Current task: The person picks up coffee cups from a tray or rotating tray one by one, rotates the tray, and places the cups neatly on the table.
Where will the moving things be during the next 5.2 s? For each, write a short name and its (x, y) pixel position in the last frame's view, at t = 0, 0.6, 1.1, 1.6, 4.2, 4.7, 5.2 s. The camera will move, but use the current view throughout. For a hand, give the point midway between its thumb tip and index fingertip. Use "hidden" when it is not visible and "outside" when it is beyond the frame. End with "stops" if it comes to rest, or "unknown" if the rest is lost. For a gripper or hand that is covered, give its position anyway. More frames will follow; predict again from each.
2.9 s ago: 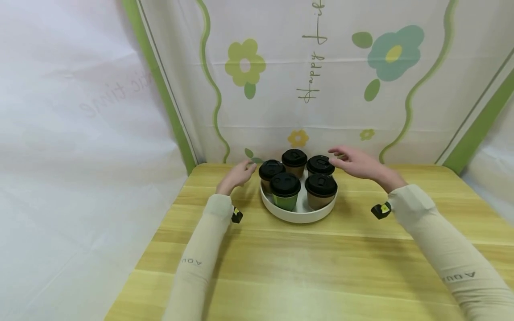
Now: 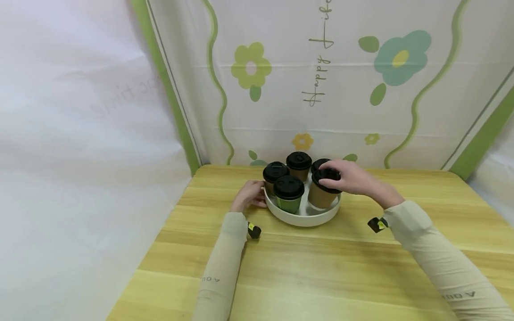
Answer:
brown coffee cup with black lid: (324, 190) (337, 177) (367, 164) (393, 164) (464, 191) (469, 189) (469, 189)
right hand: (321, 176) (337, 161) (372, 147) (399, 146) (469, 170) (429, 151) (399, 153)

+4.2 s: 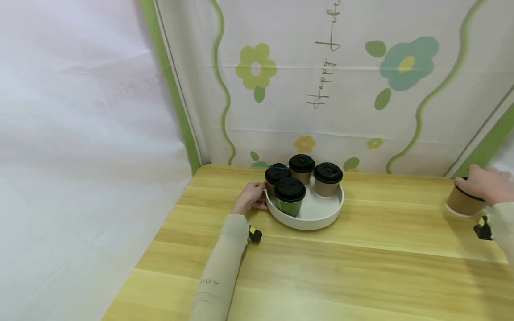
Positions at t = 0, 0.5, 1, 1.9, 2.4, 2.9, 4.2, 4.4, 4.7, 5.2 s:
right hand: (472, 177) (432, 157) (403, 158) (361, 176) (350, 182) (343, 185) (341, 188) stops

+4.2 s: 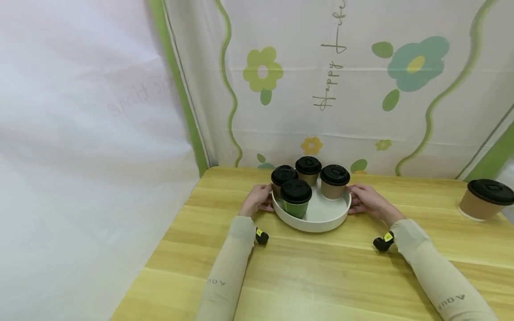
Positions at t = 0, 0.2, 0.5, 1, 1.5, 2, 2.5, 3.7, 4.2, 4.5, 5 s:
left hand: (274, 189) (273, 189) (273, 189) (271, 186) (277, 204) (276, 207) (278, 209) (270, 203) (291, 215) (298, 220) (306, 225)

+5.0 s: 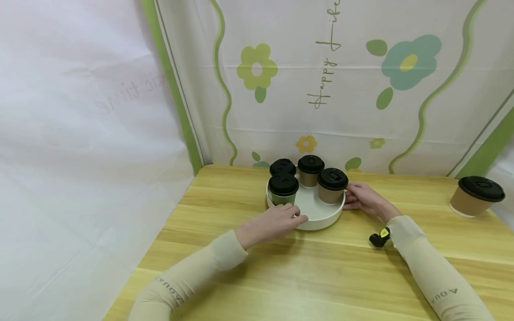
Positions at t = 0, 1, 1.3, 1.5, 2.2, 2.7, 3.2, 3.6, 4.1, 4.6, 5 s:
left hand: (301, 223) (289, 218) (284, 216) (284, 217) (297, 221) (292, 219) (283, 203) (258, 171) (261, 177) (264, 182) (268, 186)

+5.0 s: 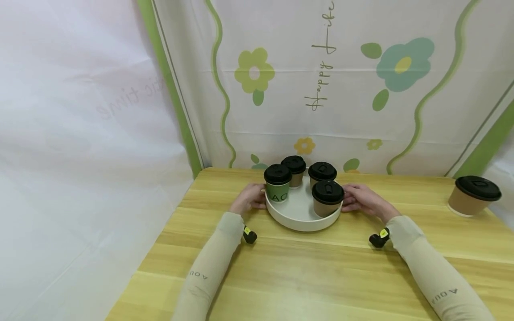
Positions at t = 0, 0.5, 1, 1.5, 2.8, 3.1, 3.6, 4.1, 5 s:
brown coffee cup with black lid: (327, 199) (327, 199) (327, 199) (327, 199) (324, 199) (324, 199) (326, 195) (338, 184) (382, 179)
right hand: (341, 190) (356, 166) (347, 155) (329, 165) (317, 189) (317, 190) (321, 184) (336, 172) (380, 164)

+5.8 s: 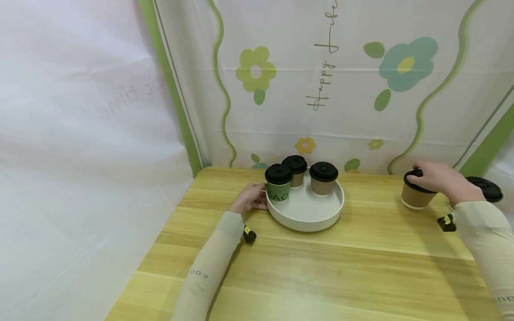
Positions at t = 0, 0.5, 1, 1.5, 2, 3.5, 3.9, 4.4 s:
brown coffee cup with black lid: (419, 189) (427, 192) (430, 194) stops
right hand: (414, 174) (423, 176) (427, 176) (420, 163) (389, 165) (342, 185) stops

